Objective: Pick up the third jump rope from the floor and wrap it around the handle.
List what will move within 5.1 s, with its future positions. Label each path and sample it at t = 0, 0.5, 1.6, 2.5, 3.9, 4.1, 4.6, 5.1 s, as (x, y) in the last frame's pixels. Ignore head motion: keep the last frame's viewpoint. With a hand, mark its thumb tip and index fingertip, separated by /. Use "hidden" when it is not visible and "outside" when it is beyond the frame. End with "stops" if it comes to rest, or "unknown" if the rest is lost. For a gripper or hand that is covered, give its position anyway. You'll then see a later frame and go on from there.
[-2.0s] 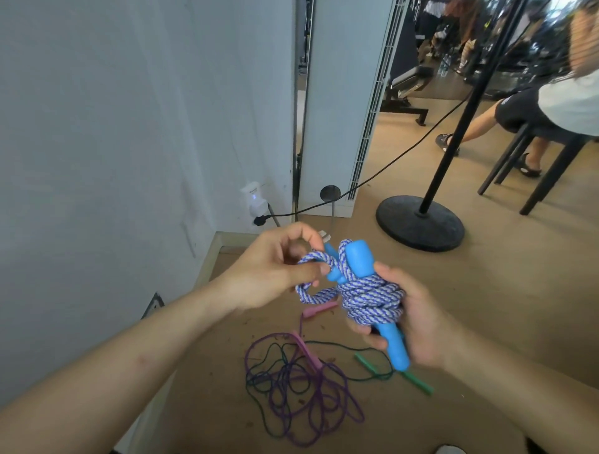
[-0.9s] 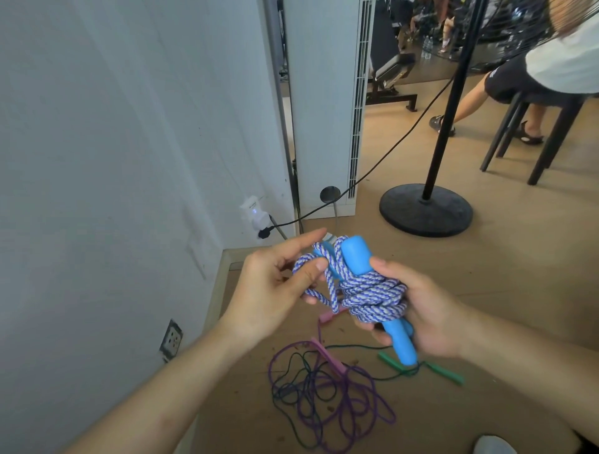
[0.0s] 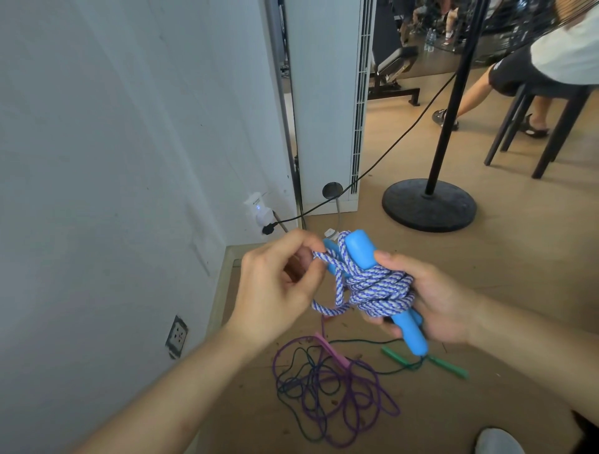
blue-handled striped jump rope: (377, 288) (378, 285) (362, 310) (357, 300) (317, 317) (314, 316) (283, 250) (143, 104)
left hand: (316, 257)/(319, 255) (312, 253)/(327, 245) (296, 255)/(300, 256) (307, 262)/(301, 247) (328, 266)/(329, 268) (319, 253)/(319, 255) (254, 191)/(252, 186) outside
right hand: (375, 267)/(346, 286) (367, 263)/(346, 282) (341, 293)/(330, 313) (346, 278)/(327, 274) (333, 294)/(321, 266) (318, 281)/(317, 269) (264, 195)/(262, 196) outside

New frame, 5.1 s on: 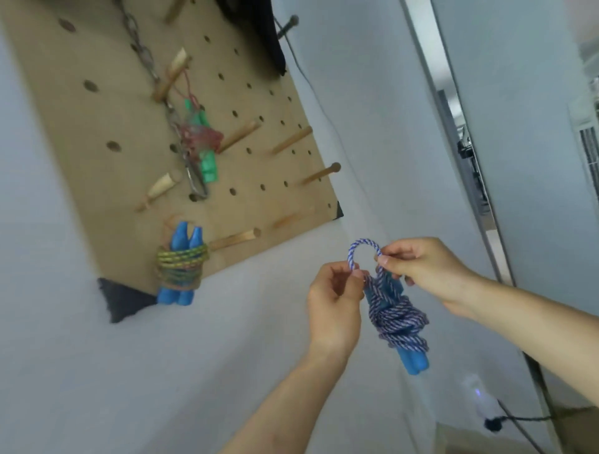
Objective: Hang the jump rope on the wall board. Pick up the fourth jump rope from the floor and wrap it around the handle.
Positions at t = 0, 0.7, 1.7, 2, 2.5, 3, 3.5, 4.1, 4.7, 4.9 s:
blue-handled striped jump rope: (397, 316) (339, 258) (327, 289) stops
left hand: (355, 274)/(359, 272) (294, 213)/(296, 217) (424, 423)/(430, 417) outside outside outside outside outside outside outside
right hand: (381, 262)/(377, 261) (322, 208)/(322, 208) (494, 410)/(485, 404) outside outside outside outside outside outside outside

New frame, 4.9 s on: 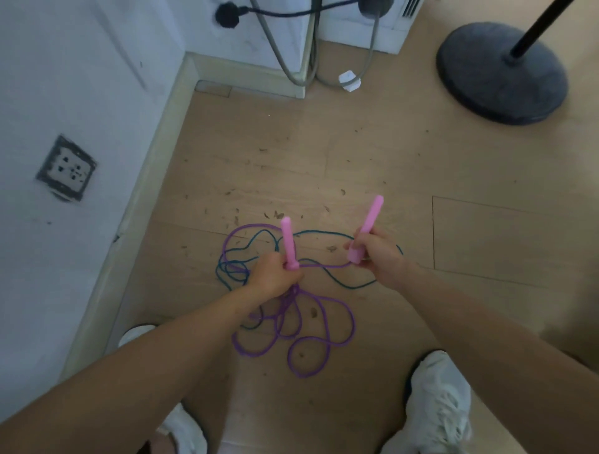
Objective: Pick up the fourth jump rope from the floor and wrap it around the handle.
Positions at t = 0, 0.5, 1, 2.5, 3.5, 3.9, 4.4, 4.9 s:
pink-handled purple jump rope: (294, 268) (237, 324) hidden hidden hidden hidden hidden hidden
left hand: (299, 274)/(292, 279) (252, 174)/(256, 174) outside/(346, 18) (325, 228)/(345, 209) (364, 124)/(373, 189) (436, 221)/(390, 283) (291, 224)/(262, 232) (339, 241)/(339, 234)
right hand: (352, 247)/(355, 238) (386, 136)/(384, 165) outside (390, 207)/(391, 99) unknown

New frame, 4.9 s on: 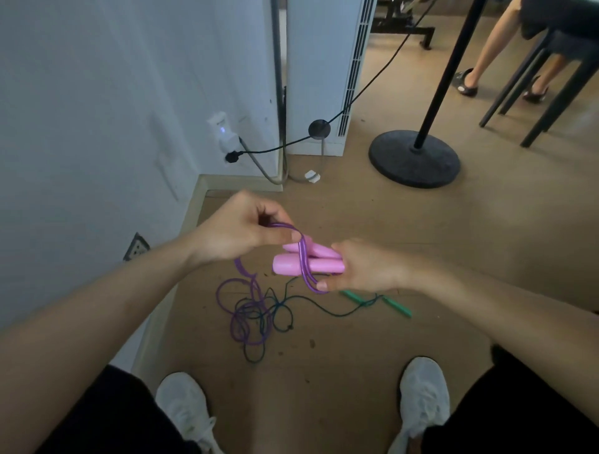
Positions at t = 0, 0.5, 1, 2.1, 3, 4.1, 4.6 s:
pink-handled purple jump rope: (305, 260) (303, 263) (334, 198) (299, 269) (345, 186) (313, 253) (319, 242)
left hand: (296, 237)/(296, 235) (286, 229)/(289, 233) (291, 260)/(290, 254) (305, 254)/(288, 244) (280, 244)/(277, 243) (303, 229)/(294, 224) (313, 286)/(334, 210)
right hand: (317, 288)/(340, 273) (316, 288)/(336, 267) (329, 220)/(351, 225) (295, 291)/(324, 271) (353, 181)/(355, 188) (314, 245)/(327, 241) (319, 236)/(336, 230)

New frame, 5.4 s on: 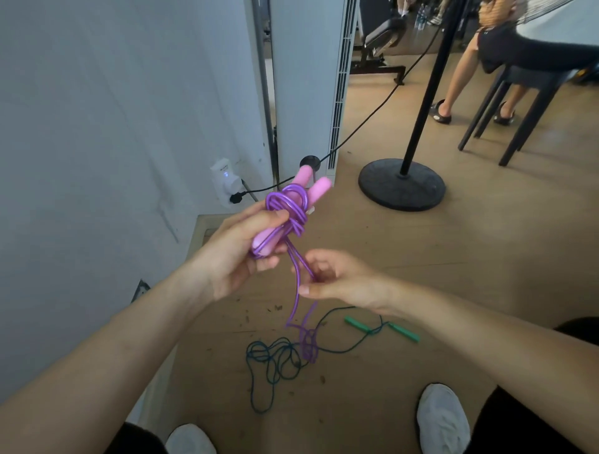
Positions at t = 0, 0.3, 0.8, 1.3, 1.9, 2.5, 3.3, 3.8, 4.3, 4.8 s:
pink-handled purple jump rope: (286, 212) (275, 201) (244, 218) (246, 257) (325, 313) (296, 268) (240, 220) (219, 225) (288, 296) (326, 336)
left hand: (290, 215)/(297, 208) (274, 204)/(290, 214) (247, 223)/(254, 219) (251, 282)/(251, 258) (301, 335)/(334, 276) (294, 303)/(303, 253) (247, 241)/(240, 225) (215, 242)/(212, 215) (264, 307)/(294, 274) (296, 342)/(357, 319)
right hand: (296, 294)/(293, 276) (285, 291)/(288, 253) (303, 280)/(304, 280) (328, 261)/(337, 270) (349, 247)/(360, 232) (358, 243)/(358, 231) (325, 272)/(324, 286) (326, 285)/(326, 292) (331, 257)/(333, 256) (350, 239)/(356, 231)

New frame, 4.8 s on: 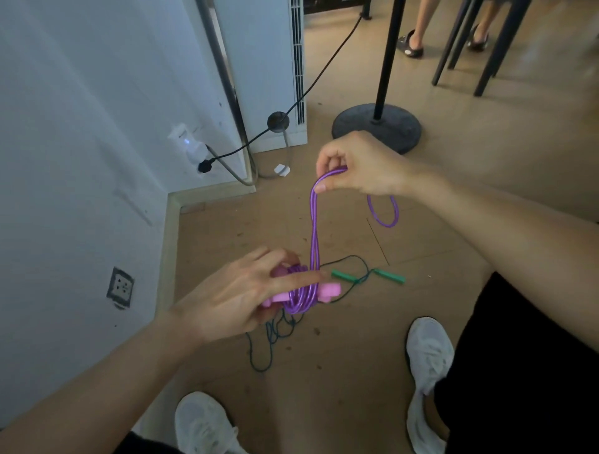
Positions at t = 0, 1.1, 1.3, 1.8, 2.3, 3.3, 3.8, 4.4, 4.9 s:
pink-handled purple jump rope: (301, 291) (214, 205) (229, 221) (284, 258) (287, 257) (284, 243) (277, 243) (291, 214) (287, 212)
left hand: (274, 302)/(327, 269) (230, 224)/(204, 197) (244, 238)/(226, 201) (294, 297)/(291, 231) (293, 280)/(289, 236) (291, 271)/(290, 211) (245, 204)/(242, 182) (202, 184)/(201, 199) (204, 192)/(208, 175)
right hand: (314, 190)/(320, 180) (316, 260)/(297, 266) (301, 255)/(290, 255) (289, 224)/(290, 215) (293, 192)/(292, 179) (289, 284)/(269, 227) (269, 276)/(277, 244) (288, 248)/(288, 211) (282, 224)/(286, 220)

